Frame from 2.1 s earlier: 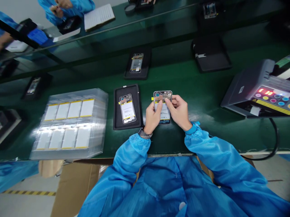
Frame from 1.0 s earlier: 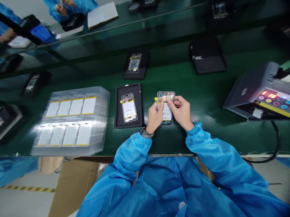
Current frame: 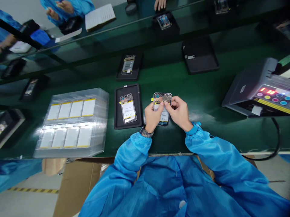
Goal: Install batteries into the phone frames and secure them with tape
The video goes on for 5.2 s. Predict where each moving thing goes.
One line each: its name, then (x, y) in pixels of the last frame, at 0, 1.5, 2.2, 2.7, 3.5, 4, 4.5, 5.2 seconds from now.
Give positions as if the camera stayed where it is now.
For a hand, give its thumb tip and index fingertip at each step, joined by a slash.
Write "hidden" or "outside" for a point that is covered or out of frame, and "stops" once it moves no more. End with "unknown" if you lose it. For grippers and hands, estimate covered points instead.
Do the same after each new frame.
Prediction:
small piece of white tape: (256, 110) (256, 110) (256, 110) (256, 110) (256, 110) (256, 111) (237, 116) (174, 119)
left hand: (164, 102)/(163, 107) (164, 104)/(162, 106) (164, 102)/(164, 107) (158, 97)/(163, 100) (161, 101)/(161, 103) (168, 106)/(166, 102) (172, 113)/(168, 102) (172, 112)/(168, 101)
right hand: (164, 103)/(168, 105) (165, 105)/(168, 105) (166, 101)/(170, 102) (198, 105)/(197, 108) (263, 114)/(259, 121) (257, 111)/(258, 115) (237, 117)/(237, 118) (175, 117)/(178, 119)

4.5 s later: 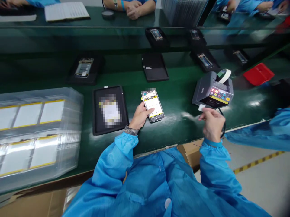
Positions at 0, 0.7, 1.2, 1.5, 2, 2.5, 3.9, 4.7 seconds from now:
phone frame with battery fitted: (153, 105) (152, 106) (152, 106) (152, 105) (152, 106) (151, 104) (173, 85) (144, 62)
small piece of white tape: (202, 108) (159, 115) (159, 115) (159, 115) (159, 115) hidden hidden hidden
left hand: (158, 110)/(153, 101) (157, 110)/(153, 101) (157, 110)/(152, 101) (157, 109)/(152, 101) (157, 109)/(152, 101) (156, 108)/(151, 99) (156, 90)/(153, 88) (134, 63)/(131, 62)
right hand: (202, 109)/(202, 110) (160, 114)/(162, 116) (160, 114)/(162, 116) (159, 114)/(162, 116) (159, 115)/(164, 112) (153, 113)/(159, 111) (151, 97)/(154, 98) (154, 98)/(154, 99)

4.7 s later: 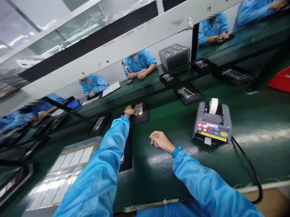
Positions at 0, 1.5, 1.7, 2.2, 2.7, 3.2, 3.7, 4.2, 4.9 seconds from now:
phone frame with battery fitted: (139, 110) (112, 122) stops
phone frame with blue adhesive strips: (186, 93) (186, 93) (174, 95) (174, 96) (159, 115) (132, 146) (132, 145) (136, 147) (137, 147)
white battery with yellow edges: (87, 154) (87, 154) (87, 154) (76, 155) (117, 146) (138, 143) (140, 144) (143, 148) (145, 149)
left hand: (138, 109)/(137, 108) (90, 152)/(81, 158) (89, 153)/(84, 156) (69, 155)/(73, 156) (108, 148)/(111, 143) (134, 143)/(135, 140) (137, 144)/(133, 144) (142, 142)/(140, 146) (143, 140)/(143, 145)
right hand: (150, 138)/(150, 138) (176, 104)/(180, 101) (177, 99)/(185, 94) (175, 99)/(182, 94) unknown

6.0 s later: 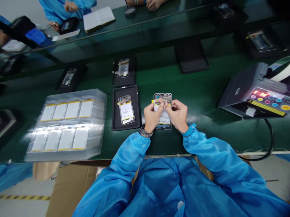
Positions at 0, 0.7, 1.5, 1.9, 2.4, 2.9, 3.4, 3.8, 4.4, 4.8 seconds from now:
phone frame with blue adhesive strips: (163, 111) (162, 110) (166, 109) (165, 109) (165, 107) (166, 105) (160, 106) (161, 107) (163, 108) (163, 108)
white battery with yellow edges: (163, 115) (162, 113) (166, 111) (165, 112) (165, 111) (165, 109) (160, 108) (161, 109) (164, 110) (164, 110)
small piece of white tape: (250, 112) (250, 112) (250, 112) (250, 112) (250, 112) (250, 112) (250, 112) (250, 114) (201, 121) (169, 120)
left hand: (164, 103)/(160, 110) (164, 104)/(161, 106) (168, 108)/(165, 102) (167, 108)/(165, 102) (166, 108)/(165, 103) (165, 108)/(165, 104) (162, 105)/(159, 99) (163, 105)/(161, 100) (165, 106)/(163, 101) (165, 106)/(163, 101)
right hand: (166, 103)/(167, 108) (164, 105)/(166, 104) (169, 99)/(170, 100) (168, 101)/(168, 98) (168, 102)/(169, 98) (170, 100)/(170, 96) (253, 118)/(251, 123) (251, 110)/(252, 118) (204, 122)/(206, 124) (168, 120)/(172, 122)

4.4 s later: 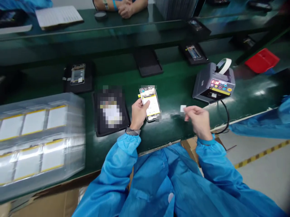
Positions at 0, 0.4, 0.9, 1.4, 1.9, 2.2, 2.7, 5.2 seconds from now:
phone frame with blue adhesive strips: (150, 104) (150, 104) (150, 104) (149, 103) (150, 104) (151, 105) (147, 102) (110, 65)
white battery with yellow edges: (151, 105) (151, 106) (150, 105) (150, 105) (151, 106) (151, 106) (148, 104) (110, 67)
small piece of white tape: (183, 108) (157, 113) (156, 112) (156, 113) (156, 114) hidden hidden hidden
left hand: (152, 101)/(149, 98) (152, 101)/(149, 97) (152, 101)/(149, 98) (152, 100)/(149, 98) (152, 101)/(149, 98) (152, 101)/(149, 97) (148, 99)/(145, 96) (31, 139)/(24, 139)
right hand: (185, 109)/(186, 111) (157, 113)/(160, 115) (156, 114)/(159, 116) (156, 113)/(159, 116) (154, 115)/(161, 111) (155, 113)/(158, 113) (147, 112)/(151, 108) unknown

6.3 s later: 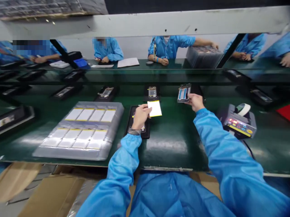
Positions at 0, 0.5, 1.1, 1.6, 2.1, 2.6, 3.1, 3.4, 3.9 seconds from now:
phone frame with blue adhesive strips: (184, 93) (167, 117) (169, 116) (171, 116) (169, 117) (169, 118) (170, 118) (171, 117) (177, 120)
white battery with yellow edges: (155, 108) (165, 118) (165, 121) (167, 122) (165, 125) (165, 126) (166, 127) (167, 125) (169, 126)
left hand: (154, 107)/(150, 107) (165, 118)/(160, 117) (164, 119)/(157, 115) (166, 118)/(163, 121) (165, 118)/(163, 123) (165, 119)/(164, 123) (167, 120)/(165, 122) (167, 120)/(165, 122) (170, 122)/(166, 121)
right hand: (188, 96)/(187, 96) (172, 121)/(170, 120) (171, 124)/(169, 122) (167, 120)/(170, 121) (167, 118)/(172, 125) (167, 119)/(173, 127) (168, 120)/(170, 122) (169, 118)/(170, 121) (187, 120)/(188, 120)

